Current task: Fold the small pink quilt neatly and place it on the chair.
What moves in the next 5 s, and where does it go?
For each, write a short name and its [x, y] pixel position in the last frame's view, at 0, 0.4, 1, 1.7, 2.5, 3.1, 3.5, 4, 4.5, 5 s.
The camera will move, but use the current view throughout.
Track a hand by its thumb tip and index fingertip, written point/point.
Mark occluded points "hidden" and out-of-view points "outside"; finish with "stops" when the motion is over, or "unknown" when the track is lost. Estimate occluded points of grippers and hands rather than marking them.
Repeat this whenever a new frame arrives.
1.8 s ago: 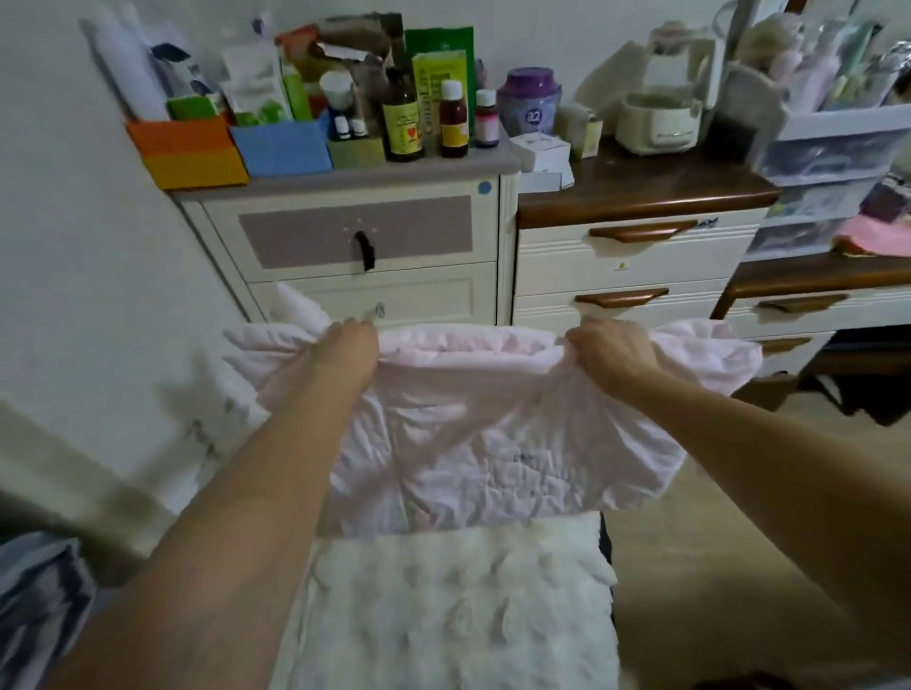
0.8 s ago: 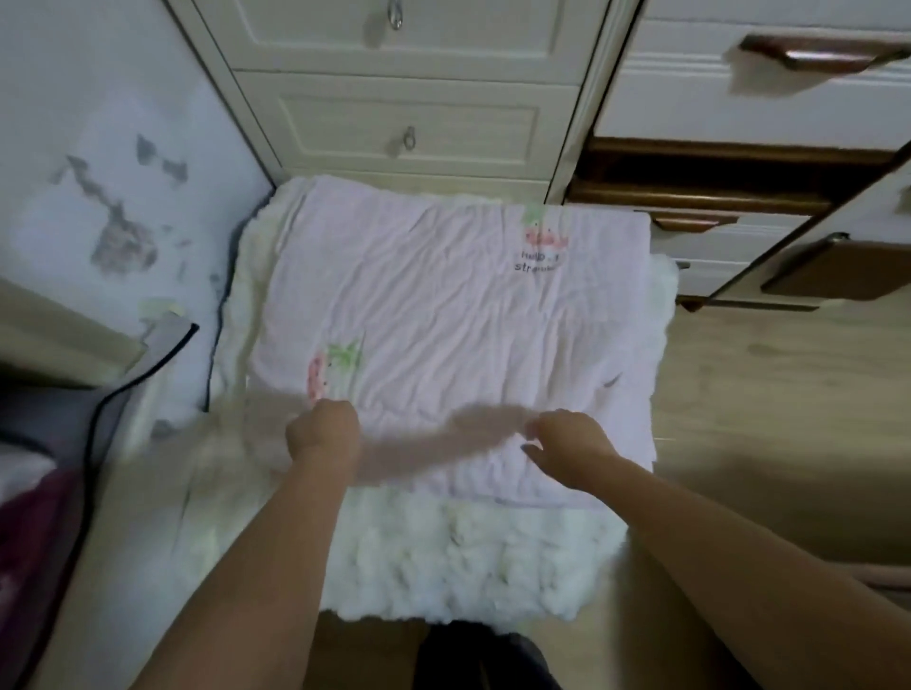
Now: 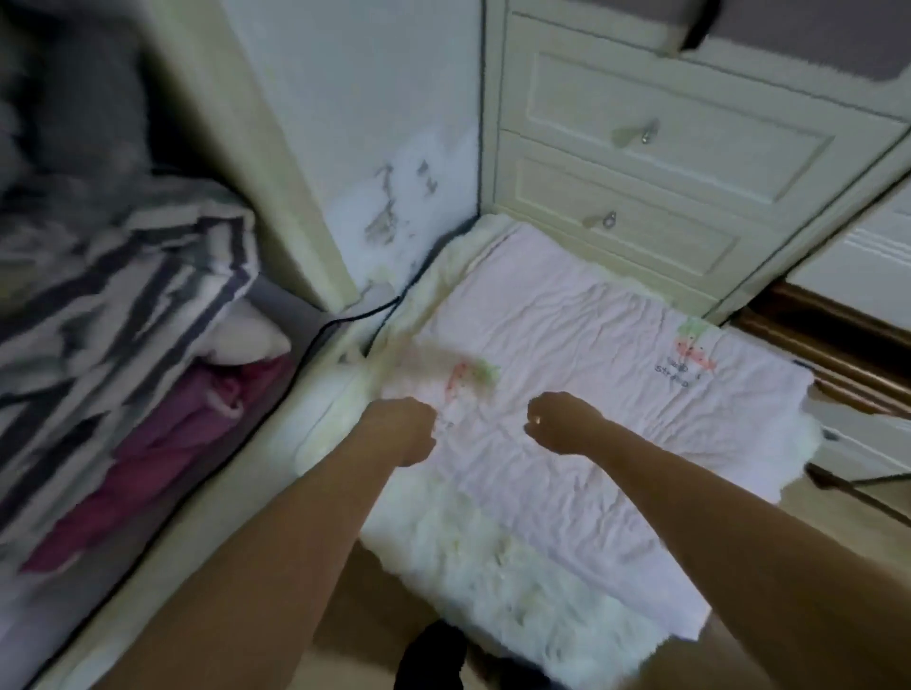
left hand: [433, 427]/[425, 413] outside/[124, 680] unknown
right hand: [526, 417]/[536, 416] [223, 592]/[244, 576] unknown

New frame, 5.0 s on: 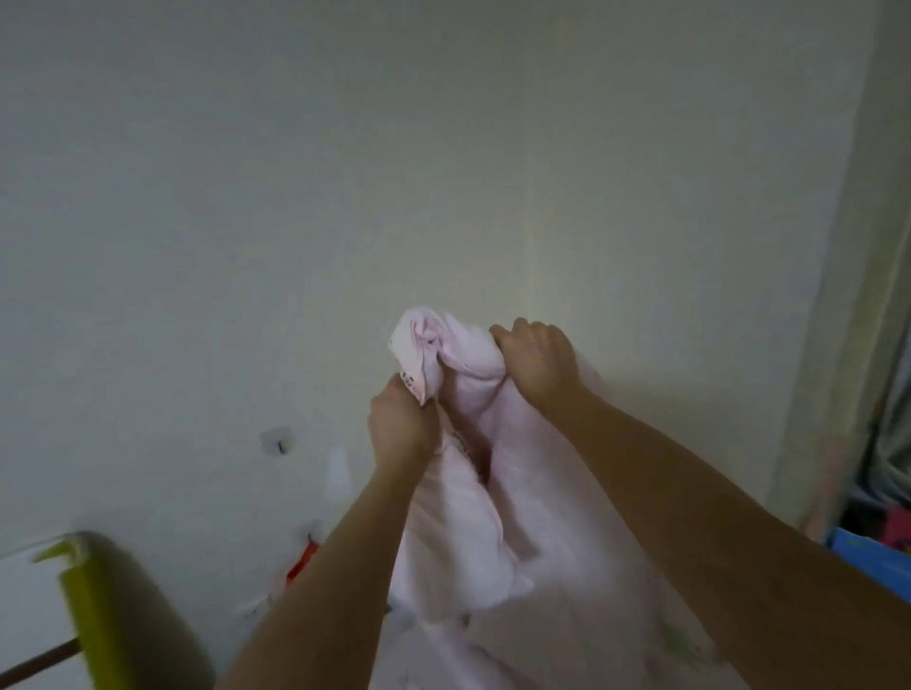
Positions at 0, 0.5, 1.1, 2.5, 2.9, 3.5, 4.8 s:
small pink quilt with strawberry print: [505, 519] [488, 391] outside outside outside outside outside
left hand: [418, 399]/[415, 396] [426, 172]/[427, 177] outside outside/[431, 687] outside outside [418, 577]/[414, 563]
right hand: [517, 356]/[513, 359] [528, 114]/[516, 129] outside [516, 665]/[492, 642] outside outside [443, 591]/[459, 587]

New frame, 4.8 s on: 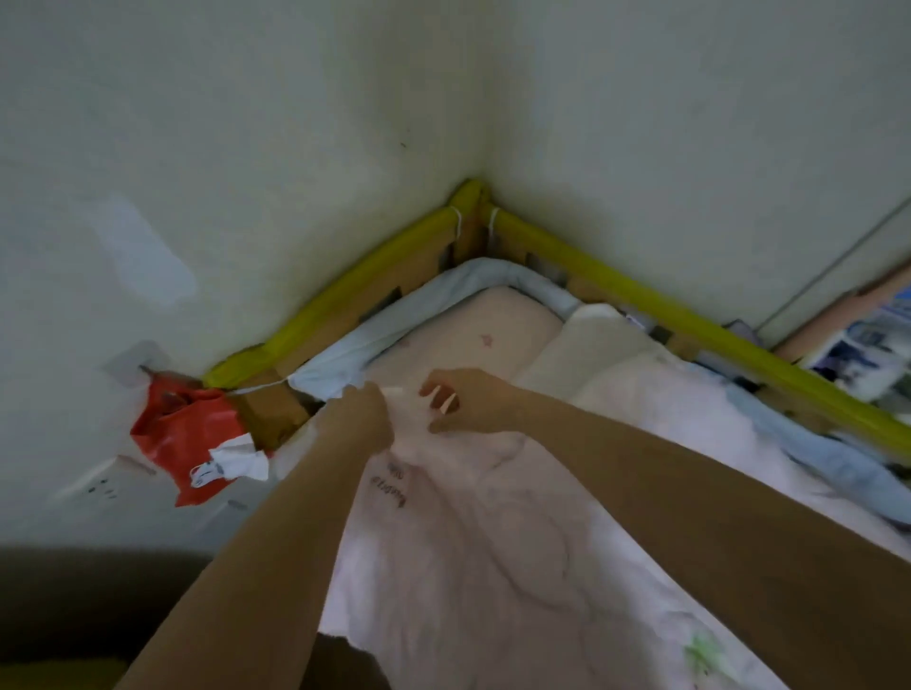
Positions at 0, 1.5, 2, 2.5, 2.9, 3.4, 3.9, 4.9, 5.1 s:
small pink quilt with strawberry print: [541, 541] [639, 466] [565, 391] [536, 392] [562, 343] [778, 525] outside outside outside
left hand: [377, 413]/[364, 389] [595, 294]/[586, 333] [515, 246]/[530, 239] [504, 242]/[496, 246] [536, 172]/[541, 179] [791, 401]/[783, 404] outside outside outside
right hand: [422, 428]/[440, 408] [622, 327]/[615, 297] [595, 278]/[601, 237] [569, 329]/[575, 326] [621, 235]/[621, 214] [772, 352]/[780, 356] outside outside outside

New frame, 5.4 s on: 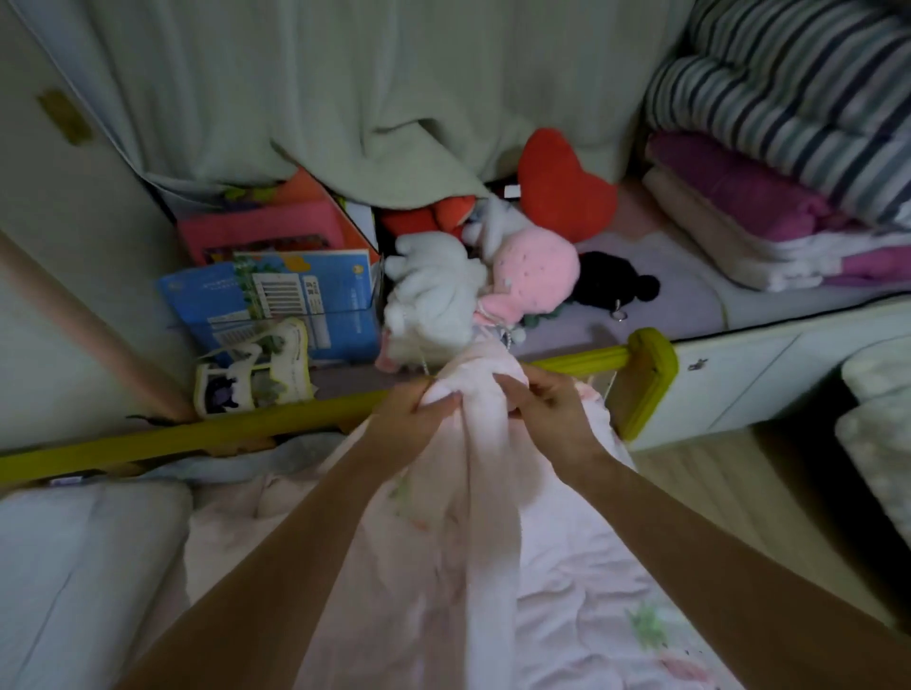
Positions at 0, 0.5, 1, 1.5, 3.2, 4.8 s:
small pink quilt with strawberry print: [477, 548] outside hidden hidden outside outside
left hand: [456, 390]/[456, 396] outside unknown

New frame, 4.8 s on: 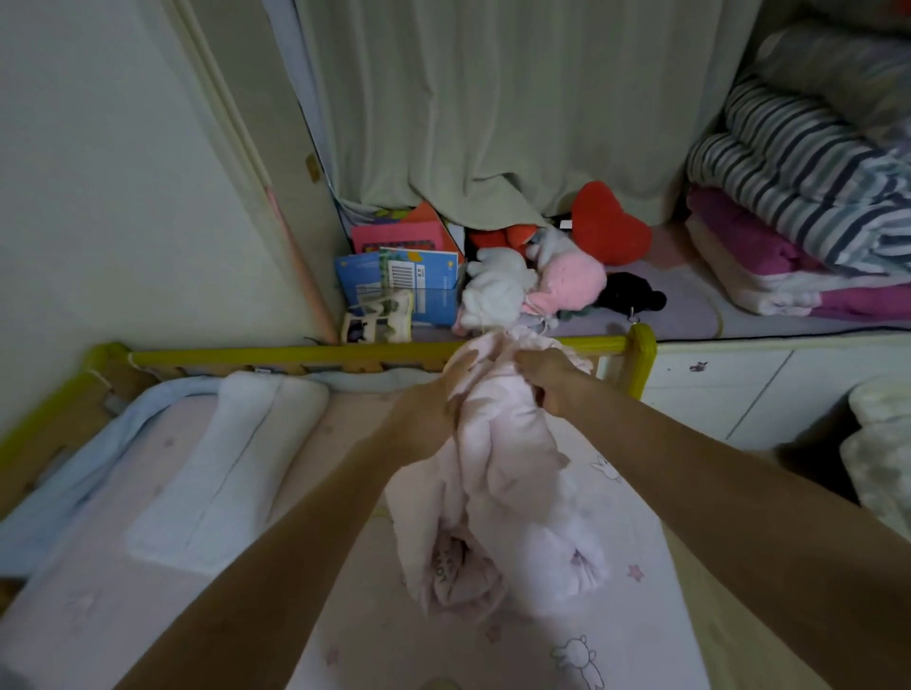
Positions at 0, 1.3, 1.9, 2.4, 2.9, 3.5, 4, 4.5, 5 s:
small pink quilt with strawberry print: [498, 477] [350, 471] [183, 482] [254, 602] outside [138, 676] [190, 658] [167, 647] [150, 675]
left hand: [460, 389]/[466, 356] [280, 369]/[278, 372] outside [17, 560]/[28, 535] outside outside outside outside outside
right hand: [509, 356]/[500, 361] [404, 428]/[385, 380] unknown

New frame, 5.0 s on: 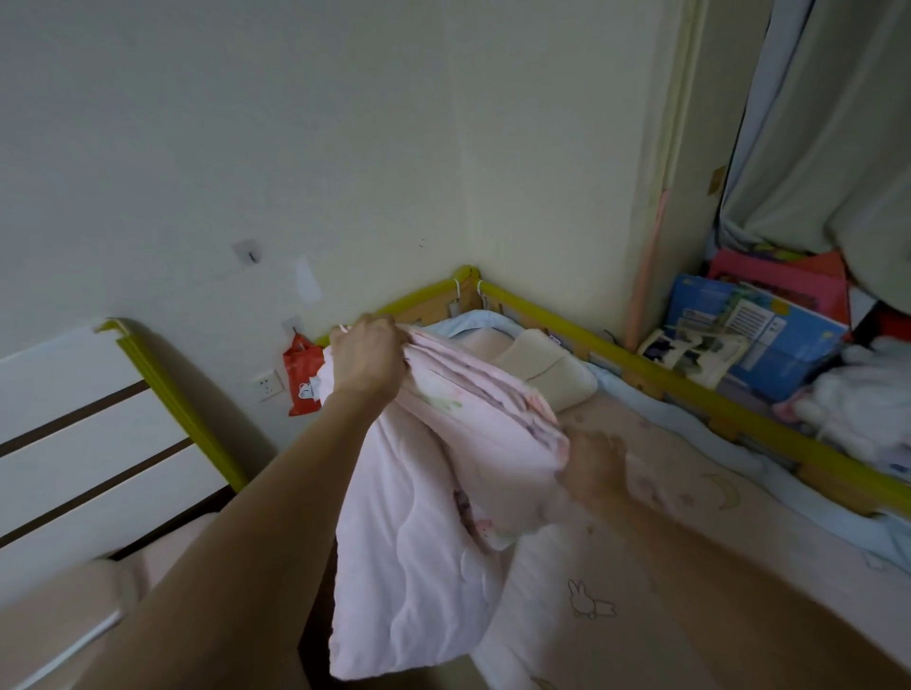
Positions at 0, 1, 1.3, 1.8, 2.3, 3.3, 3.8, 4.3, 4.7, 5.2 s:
small pink quilt with strawberry print: [434, 484] [818, 525] outside hidden hidden hidden hidden hidden hidden hidden
left hand: [386, 350]/[399, 339] [698, 324]/[692, 320] outside unknown
right hand: [556, 460]/[561, 436] outside unknown

